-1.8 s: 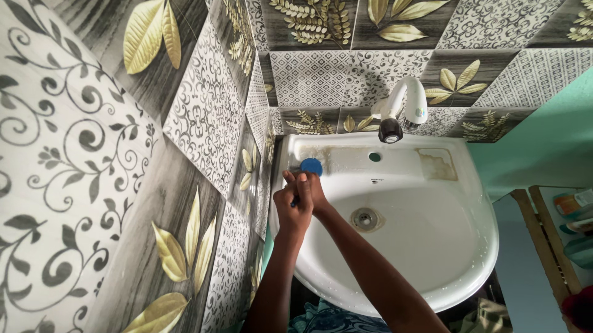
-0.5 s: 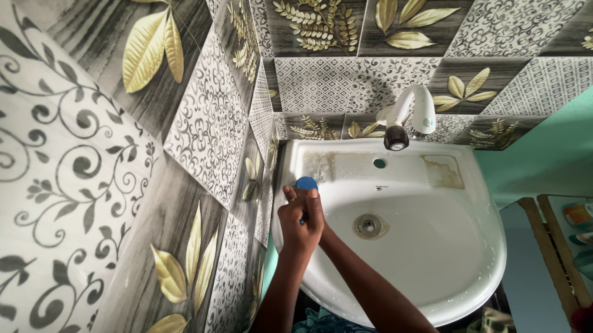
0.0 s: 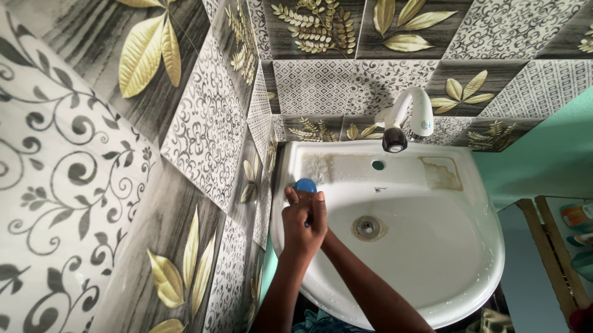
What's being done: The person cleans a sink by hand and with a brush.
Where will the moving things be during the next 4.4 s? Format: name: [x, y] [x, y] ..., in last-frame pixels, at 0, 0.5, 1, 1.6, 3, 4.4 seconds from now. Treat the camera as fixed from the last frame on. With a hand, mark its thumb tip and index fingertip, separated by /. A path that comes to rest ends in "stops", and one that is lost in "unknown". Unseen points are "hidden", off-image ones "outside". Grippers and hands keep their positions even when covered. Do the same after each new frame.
left hand: [318, 196]/[318, 212] [311, 193]/[312, 213] [306, 189]/[306, 212] [313, 194]/[314, 214] [303, 186]/[308, 205] [306, 190]/[311, 208]

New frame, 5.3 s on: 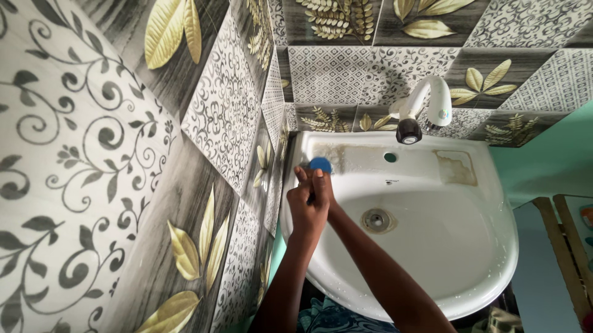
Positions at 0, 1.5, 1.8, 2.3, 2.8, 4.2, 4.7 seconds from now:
blue scrub brush: [317, 175] [317, 168] [315, 179] [313, 181] [311, 184] [326, 201] hidden
left hand: [320, 175]/[324, 190] [318, 179]/[319, 195] [318, 180]/[321, 201] [320, 177]/[322, 201] [320, 176]/[321, 202] [343, 180]/[336, 208] [353, 190]/[343, 220]
right hand: [299, 171]/[309, 185] [299, 169]/[313, 181] [306, 176]/[309, 187] [298, 177]/[303, 189] [300, 186]/[299, 193] [304, 223]/[310, 212] [330, 227]/[329, 229]

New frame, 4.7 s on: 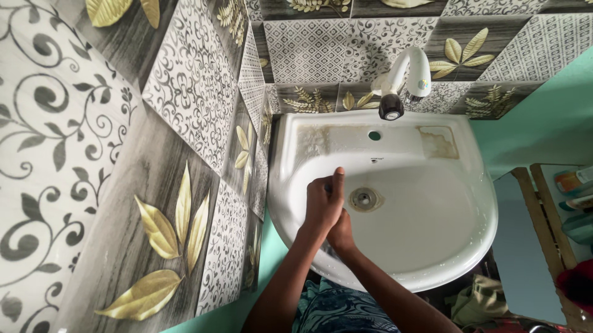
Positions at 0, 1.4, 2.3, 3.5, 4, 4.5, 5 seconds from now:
blue scrub brush: hidden hidden [349, 214] [340, 218] [329, 219] [297, 205] [287, 190]
left hand: [340, 168]/[332, 199] [326, 163]/[324, 194] [338, 170]/[339, 199] [337, 168]/[332, 196] [330, 158]/[323, 191] [307, 150]/[303, 183] [296, 148]/[289, 182]
right hand: [321, 209]/[320, 212] [318, 211]/[321, 214] [337, 213]/[339, 215] [323, 213]/[324, 214] [310, 210]/[309, 208] [287, 201]/[287, 199] [279, 197]/[284, 197]

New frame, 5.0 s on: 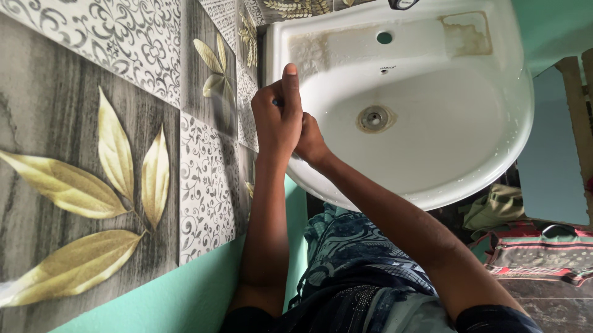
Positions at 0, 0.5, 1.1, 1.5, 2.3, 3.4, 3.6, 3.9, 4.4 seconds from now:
blue scrub brush: [287, 125] [284, 119] [294, 142] [305, 137] [328, 149] [375, 157] [376, 155] [370, 159] [407, 148]
left hand: [291, 70]/[287, 115] [297, 76]/[288, 117] [295, 81]/[286, 127] [325, 80]/[312, 124] [334, 87]/[325, 129] [369, 101]/[364, 138] [361, 100]/[359, 137] [358, 104]/[357, 140] [388, 107]/[380, 142]
right hand: [280, 134]/[285, 134] [271, 121]/[274, 115] [278, 143]/[278, 146] [294, 141]/[294, 143] [312, 147]/[312, 154] [359, 152]/[360, 149] [359, 151]/[360, 148] [353, 154]/[354, 149] [389, 141]/[392, 141]

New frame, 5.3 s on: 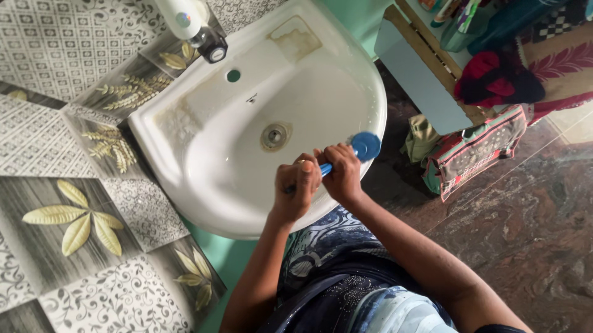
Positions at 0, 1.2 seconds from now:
blue scrub brush: [334, 166] [329, 142]
left hand: [310, 163]/[309, 191] [318, 148]/[312, 172]
right hand: [317, 153]/[328, 164] [307, 139]/[323, 146]

